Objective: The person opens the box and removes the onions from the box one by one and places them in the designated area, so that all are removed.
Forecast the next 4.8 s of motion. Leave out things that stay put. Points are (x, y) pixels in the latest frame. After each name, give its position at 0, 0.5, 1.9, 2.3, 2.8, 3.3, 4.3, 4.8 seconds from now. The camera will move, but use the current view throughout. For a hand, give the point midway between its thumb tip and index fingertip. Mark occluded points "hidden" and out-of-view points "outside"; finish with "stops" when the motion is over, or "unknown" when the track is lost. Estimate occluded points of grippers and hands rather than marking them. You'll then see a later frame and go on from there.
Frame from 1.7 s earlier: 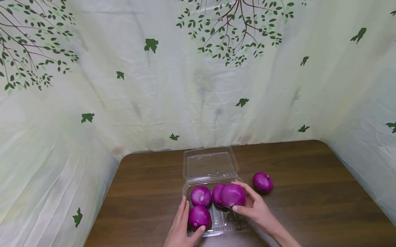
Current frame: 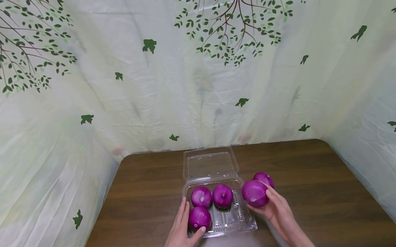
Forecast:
purple onion: (255, 193) (267, 189) (287, 186) (284, 183) stops
right hand: (255, 185) (264, 184) (277, 180) (275, 181) (275, 182) (271, 186) (242, 196) (228, 200)

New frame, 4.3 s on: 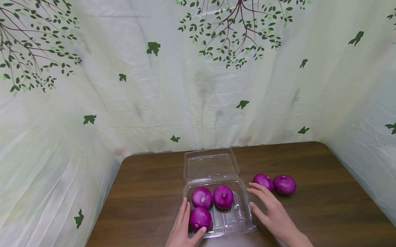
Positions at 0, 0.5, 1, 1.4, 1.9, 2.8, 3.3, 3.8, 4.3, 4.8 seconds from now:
purple onion: (223, 197) (223, 197) (223, 197) (223, 198) (224, 202) (223, 199) (225, 194) (235, 194) (246, 197) (265, 198)
right hand: (242, 197) (229, 200) (218, 199) (213, 198) (212, 201) (212, 199) (216, 192) (227, 190) (240, 193) (259, 193)

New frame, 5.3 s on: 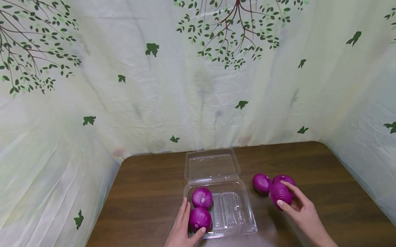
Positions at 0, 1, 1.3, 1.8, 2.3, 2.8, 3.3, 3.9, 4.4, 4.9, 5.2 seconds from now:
purple onion: (282, 196) (303, 190) (306, 189) (306, 185) stops
right hand: (274, 191) (292, 186) (294, 186) (295, 182) (294, 179) (296, 181) (297, 181) (271, 190) (253, 199) (236, 210) (224, 217)

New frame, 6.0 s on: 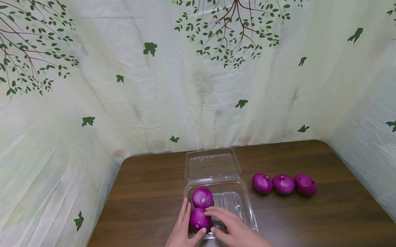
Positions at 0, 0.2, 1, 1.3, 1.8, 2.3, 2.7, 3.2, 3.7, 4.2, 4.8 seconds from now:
purple onion: (200, 220) (200, 220) (201, 220) (201, 221) (202, 220) (203, 220) (203, 215) (206, 207) (209, 203) (218, 202) (240, 201)
right hand: (201, 221) (198, 218) (194, 215) (194, 216) (195, 216) (195, 216) (197, 209) (203, 200) (206, 197) (216, 197) (239, 196)

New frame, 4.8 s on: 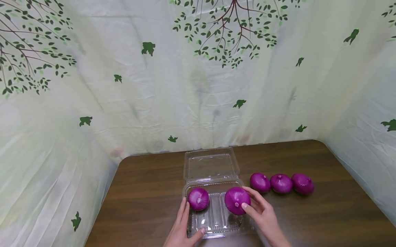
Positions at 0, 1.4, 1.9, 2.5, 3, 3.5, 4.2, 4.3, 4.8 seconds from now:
purple onion: (238, 200) (266, 205) stops
right hand: (237, 196) (262, 198) (264, 200) (261, 197) (236, 203) (213, 207) (196, 199) (195, 199) (191, 200)

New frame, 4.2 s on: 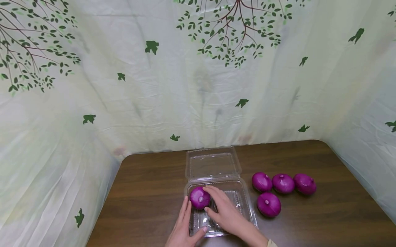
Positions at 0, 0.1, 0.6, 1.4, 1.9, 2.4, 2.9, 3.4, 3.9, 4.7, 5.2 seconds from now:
purple onion with pale patch: (200, 198) (200, 198) (200, 199) (201, 204) (204, 206) (208, 204) (217, 207) (227, 210) (241, 211) (276, 211) (296, 207)
right hand: (198, 198) (197, 197) (193, 199) (193, 204) (197, 206) (201, 203) (209, 207) (219, 209) (232, 210) (267, 207) (285, 199)

